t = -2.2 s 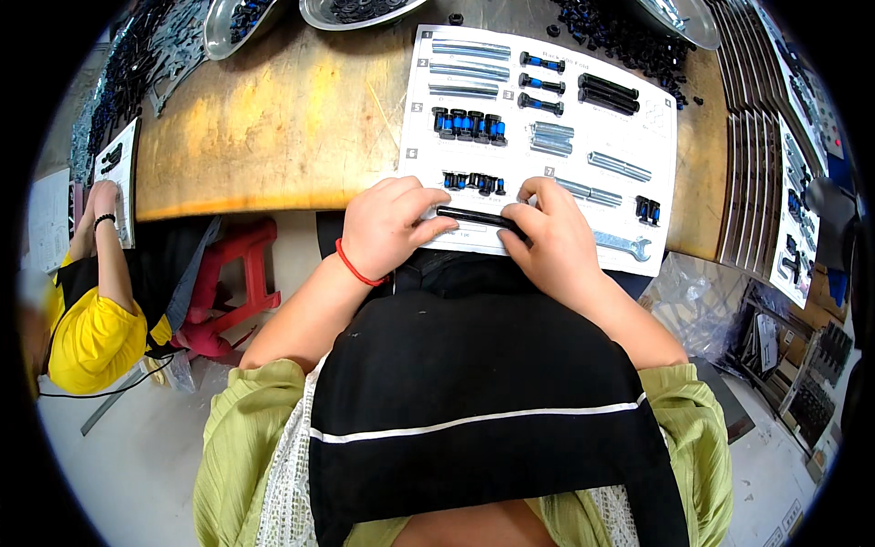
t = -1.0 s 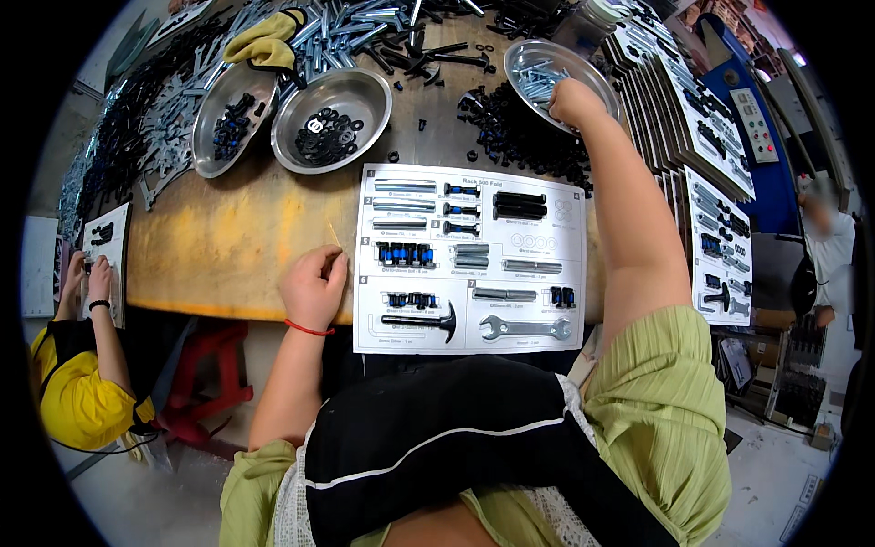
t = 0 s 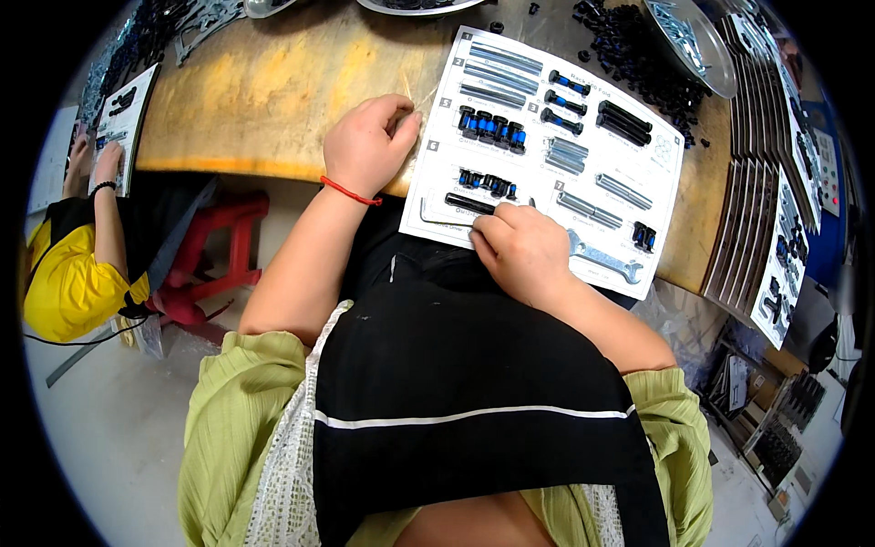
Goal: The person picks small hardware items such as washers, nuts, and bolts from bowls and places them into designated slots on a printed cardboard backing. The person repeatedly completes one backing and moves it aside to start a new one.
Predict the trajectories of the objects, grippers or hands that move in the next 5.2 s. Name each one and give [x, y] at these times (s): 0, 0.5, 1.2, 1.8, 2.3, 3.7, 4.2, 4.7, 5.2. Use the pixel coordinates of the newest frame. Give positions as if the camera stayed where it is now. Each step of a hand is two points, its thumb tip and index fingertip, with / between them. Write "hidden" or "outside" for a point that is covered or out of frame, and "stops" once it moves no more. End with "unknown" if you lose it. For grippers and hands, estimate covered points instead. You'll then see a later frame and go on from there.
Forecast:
bunch of black nuts: hidden hidden hidden hidden hidden hidden [690, 111] [694, 115] [666, 152]
left hand: [416, 116]/[408, 111] [413, 118]/[406, 112] [391, 121]/[386, 114] [376, 122]/[374, 117] [371, 125]/[368, 119] [382, 121]/[381, 115] [384, 120]/[380, 115] [388, 118]/[386, 111] [391, 121]/[389, 114]
right hand: [479, 234]/[483, 233] [477, 233]/[484, 236] [694, 135]/[699, 127] [695, 122]/[694, 118] [692, 126]/[693, 132] [688, 130]/[695, 108] [680, 124]/[679, 98] [684, 125]/[684, 103] [659, 165]/[659, 142]

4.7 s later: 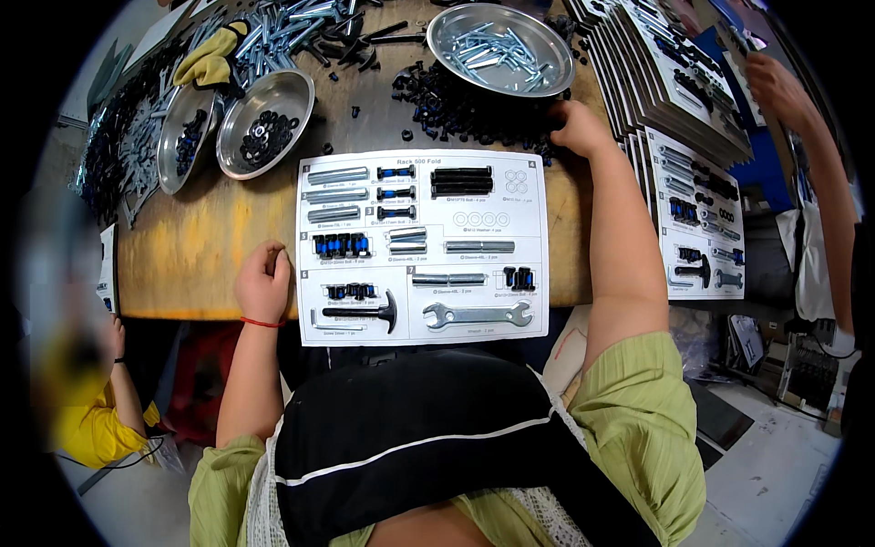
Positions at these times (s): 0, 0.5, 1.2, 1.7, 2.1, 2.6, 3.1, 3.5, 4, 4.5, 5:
bunch of black nuts: [556, 120] [520, 181] stops
bunch of black washers: hidden hidden hidden [277, 121] [471, 167] [483, 219] stops
left hand: [280, 253]/[278, 248] [283, 255]/[281, 250] [279, 137]/[270, 130] [281, 112]/[278, 116] [468, 164]/[470, 161] [460, 227]/[454, 215] [458, 226]/[448, 217] [459, 224]/[449, 215] [329, 124]/[326, 117] [275, 114]/[267, 114] [485, 210]/[480, 215]
right hand: [554, 135]/[548, 111] [524, 195]/[517, 171] [567, 204]/[565, 197] [563, 203]/[561, 198] [475, 173]/[472, 159] [493, 221]/[495, 209] [492, 226]/[495, 210] [492, 223]/[494, 213] [547, 210]/[550, 202] [559, 210]/[560, 204] [494, 223]/[497, 205]

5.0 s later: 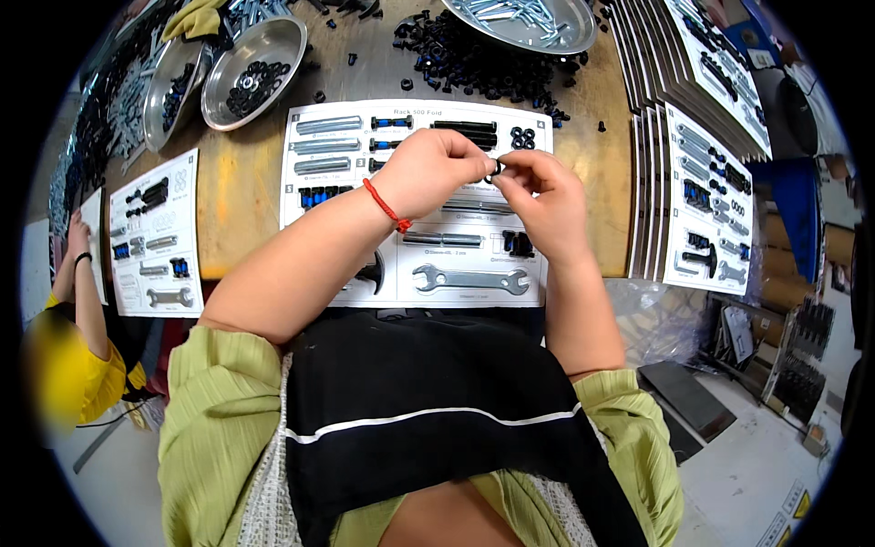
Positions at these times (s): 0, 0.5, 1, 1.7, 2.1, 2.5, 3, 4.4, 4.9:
white printed cardboard hardware backing: [417, 202] [417, 202] [417, 202] [414, 201] [411, 193] [436, 200] [633, 212] [714, 206] [714, 206]
white printed cardboard hardware backing: [155, 235] [155, 235] [155, 235] [155, 235] [155, 235] [155, 235] [155, 235] [155, 235] [177, 228]
black washer: [496, 167] [515, 177] [508, 179] [554, 199] [554, 199] [554, 199] [554, 199] hidden hidden
left hand: [486, 167]/[481, 173] [456, 164]/[453, 163] [284, 177]/[277, 166] [266, 179]/[290, 180] [272, 178]/[282, 168] [267, 186]/[283, 169] [495, 127]/[513, 110] [504, 145]/[498, 129] [131, 237]/[122, 245]
right hand: [495, 183]/[501, 163] [515, 188]/[519, 170] [510, 189]/[513, 173] [529, 239]/[551, 211] [538, 224]/[553, 194] [593, 235]/[603, 201] [745, 253]/[743, 235] [751, 256]/[743, 235] [414, 197]/[418, 202]

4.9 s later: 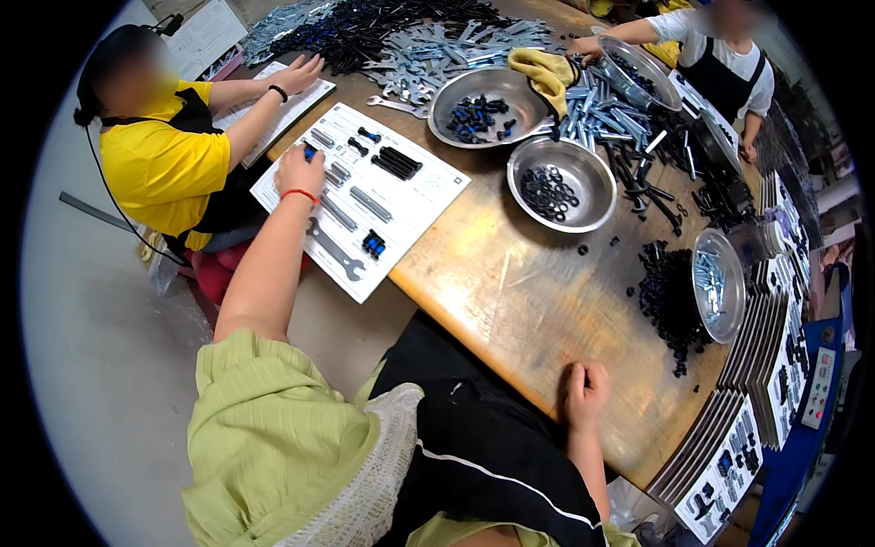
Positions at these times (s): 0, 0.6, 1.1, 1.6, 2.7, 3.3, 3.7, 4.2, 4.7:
white printed cardboard hardware backing: [362, 196] [383, 215] [465, 281] [551, 345] [571, 367] stops
pair of silver metal sleeves: hidden hidden hidden hidden [609, 144] [625, 158] [570, 301] [570, 286] [579, 299]
left hand: [320, 153]/[301, 146] [296, 150]/[293, 149] [374, 213]/[368, 201] [465, 290]/[464, 267] [480, 189]/[462, 199] [475, 189]/[457, 196] [473, 184]/[458, 192] [473, 183]/[457, 190] [476, 179]/[465, 187]
right hand: [578, 366]/[576, 369] [580, 366]/[579, 371] [586, 363]/[586, 365] [624, 399]/[631, 395] [598, 150]/[612, 158] [621, 169]/[628, 170] [577, 313]/[585, 305] [580, 287]/[582, 279] [604, 299]/[611, 285]

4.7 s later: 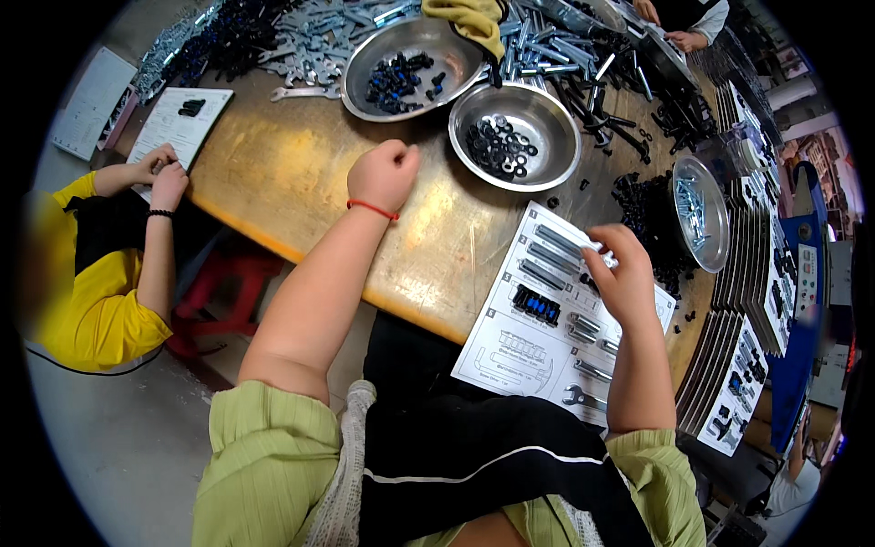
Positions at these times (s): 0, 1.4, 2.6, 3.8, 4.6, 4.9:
short black and blue bolts: hidden hidden hidden [605, 209] [624, 202] [515, 319]
short black and blue bolts: hidden hidden hidden [620, 250] [635, 251] [542, 336]
left hand: [414, 151]/[404, 162] [591, 293]/[603, 276] [572, 237]/[570, 222] [608, 217]/[604, 208] [626, 208]/[621, 204] [512, 313]/[514, 309]
right hand: [586, 253]/[590, 236] [621, 294]/[624, 290] [592, 288]/[592, 281] [620, 251]/[620, 254] [635, 250]/[634, 248] [545, 339]/[546, 334]

